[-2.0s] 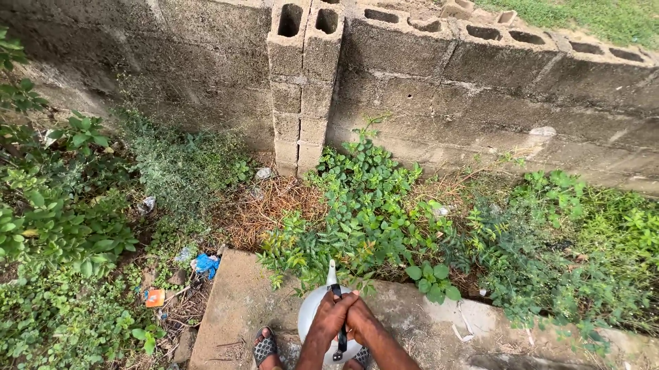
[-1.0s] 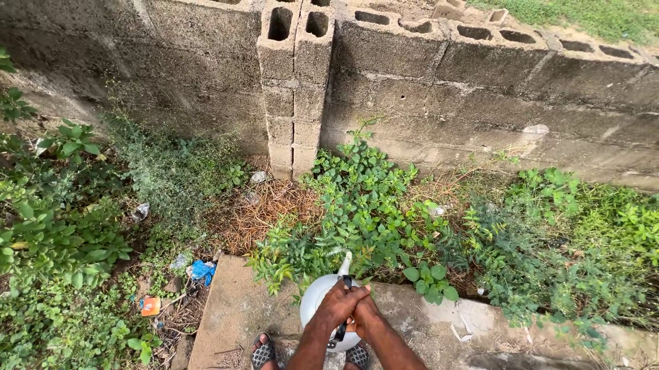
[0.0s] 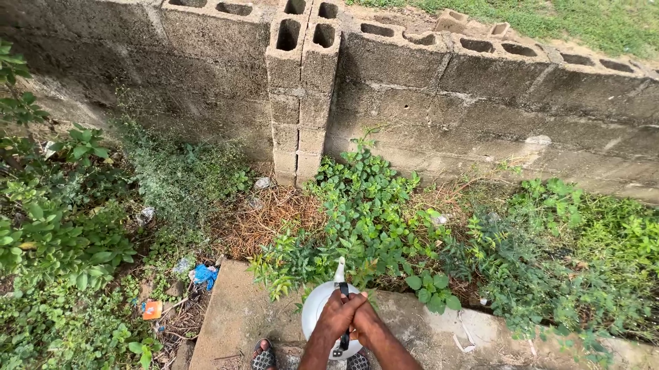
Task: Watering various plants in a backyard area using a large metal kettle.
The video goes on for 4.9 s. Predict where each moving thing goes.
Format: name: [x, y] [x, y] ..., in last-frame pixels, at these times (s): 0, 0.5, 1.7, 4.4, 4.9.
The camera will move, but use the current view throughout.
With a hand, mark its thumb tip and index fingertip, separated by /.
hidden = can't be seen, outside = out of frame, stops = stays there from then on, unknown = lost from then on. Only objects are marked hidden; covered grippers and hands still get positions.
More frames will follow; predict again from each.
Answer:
silver metal kettle with black handle: [335, 320] [338, 329] [341, 333] [223, 266] hidden
left hand: [364, 293]/[350, 297] [368, 306]/[355, 310] [371, 313]/[360, 316] unknown

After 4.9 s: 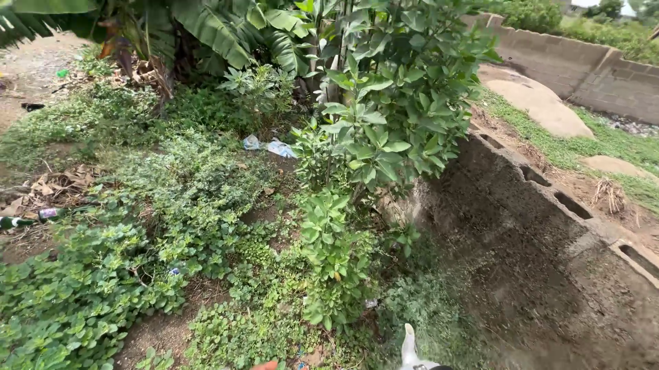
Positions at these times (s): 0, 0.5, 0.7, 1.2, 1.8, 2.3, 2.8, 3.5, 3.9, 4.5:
silver metal kettle with black handle: hidden hidden hidden [387, 303] [386, 266] [362, 276] [380, 255] [378, 265] [382, 265] [372, 242]
left hand: [272, 350]/[272, 340] [271, 328]/[269, 317] [260, 338]/[258, 330] [373, 279]/[388, 289] [382, 238]/[395, 245] [371, 263]/[369, 257] [365, 216]/[384, 225] [360, 221]/[377, 242] [370, 221]/[388, 239] [376, 192]/[388, 222]

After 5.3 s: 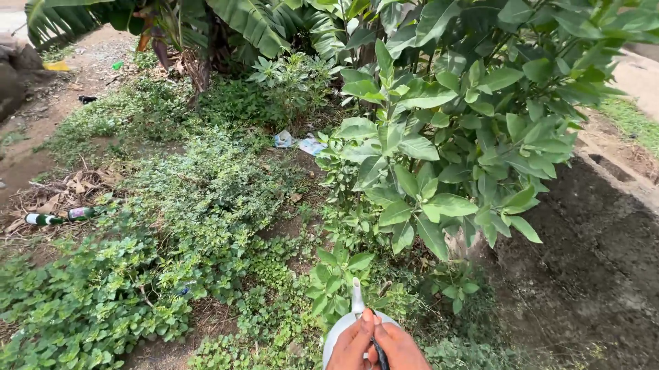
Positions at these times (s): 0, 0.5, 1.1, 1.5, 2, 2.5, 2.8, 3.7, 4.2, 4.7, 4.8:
silver metal kettle with black handle: [362, 344] [361, 339] [367, 334] [377, 346] [370, 357] [378, 366] [376, 360] [364, 338] [368, 354] outside outside
left hand: [362, 310]/[380, 324] [364, 318]/[380, 330] [385, 327]/[391, 339] [384, 336]/[392, 346] [390, 322]/[386, 335] [389, 305]/[390, 330] [382, 302]/[386, 325] [370, 275]/[373, 297] [374, 288]/[378, 310] [381, 300]/[377, 326] [387, 307]/[380, 332]
right hand: [374, 320]/[365, 334] [374, 338]/[370, 334] [397, 344]/[392, 341] [392, 349]/[382, 343] [383, 326]/[379, 339] [389, 323]/[376, 321] [384, 319]/[372, 319] [374, 296]/[364, 295] [377, 305]/[366, 305] [380, 315]/[370, 318] [383, 317]/[373, 322]

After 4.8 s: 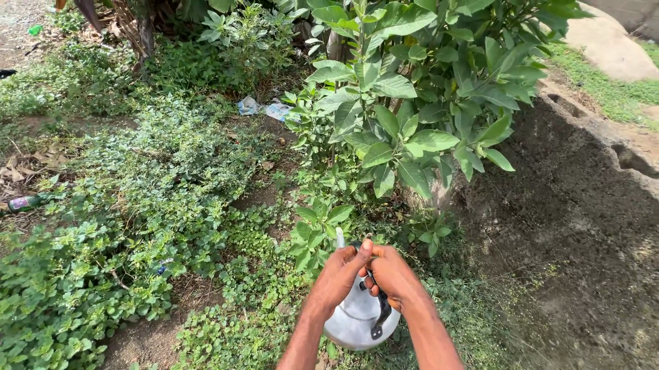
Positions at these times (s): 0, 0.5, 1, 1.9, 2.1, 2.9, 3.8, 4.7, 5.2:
silver metal kettle with black handle: [360, 306] [384, 315] [371, 309] [387, 314] [394, 318] [386, 312] [365, 291] [376, 310] [370, 310]
left hand: [368, 246]/[363, 272] [389, 253]/[381, 278] [375, 251]/[367, 266] [402, 266]/[384, 279] [407, 268]/[389, 283] [399, 258]/[382, 275] [378, 238]/[367, 263] [354, 263]/[356, 272] [358, 275]/[374, 291]
right hand: [365, 260]/[356, 266] [386, 266]/[380, 275] [375, 262]/[373, 279] [396, 275]/[391, 285] [402, 277]/[395, 287] [393, 271]/[385, 280] [372, 253]/[368, 262] [378, 278]/[376, 284] [371, 276]/[364, 283]

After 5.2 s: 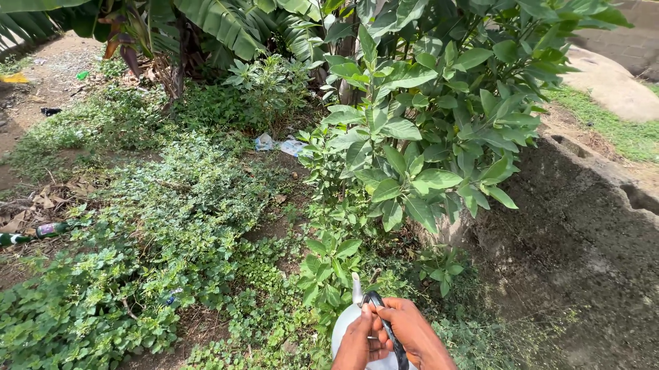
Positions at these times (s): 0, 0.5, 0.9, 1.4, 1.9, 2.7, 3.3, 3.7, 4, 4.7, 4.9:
silver metal kettle with black handle: [375, 341] [372, 344] [375, 342] [380, 342] [373, 326] [396, 355] [393, 358] [385, 350] [382, 342] [363, 322] [361, 315]
left hand: [364, 305]/[380, 323] [360, 300]/[376, 324] [363, 302]/[380, 324] [362, 303]/[382, 320] [363, 285]/[382, 304] [393, 313]/[409, 339] [387, 317]/[402, 341] [371, 309]/[386, 334] [360, 296]/[380, 313] [339, 273]/[363, 288] [337, 268]/[362, 280]
right hand: [376, 306]/[369, 313] [374, 307]/[367, 313] [379, 306]/[370, 309] [382, 310]/[371, 306] [375, 290]/[365, 291] [401, 317]/[392, 317] [400, 327]/[390, 326] [389, 318]/[377, 316] [385, 306]/[372, 305] [365, 278]/[355, 274] [363, 270]/[352, 267]

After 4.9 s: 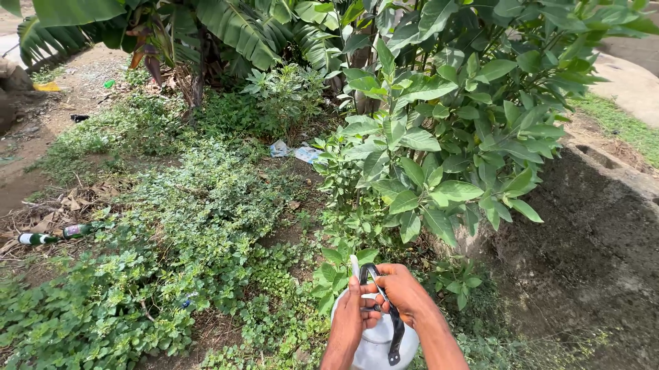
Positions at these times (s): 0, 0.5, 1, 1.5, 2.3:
silver metal kettle with black handle: [375, 328] [379, 331] [386, 340] [394, 349] [411, 351]
left hand: [351, 278]/[376, 292] [358, 283]/[381, 300] [366, 292]/[387, 310] [376, 303]/[395, 323] [396, 314]/[411, 334]
right hand: [377, 281]/[366, 278] [385, 290]/[373, 284] [391, 301]/[379, 293] [401, 311]/[390, 303] [420, 326]/[408, 321]

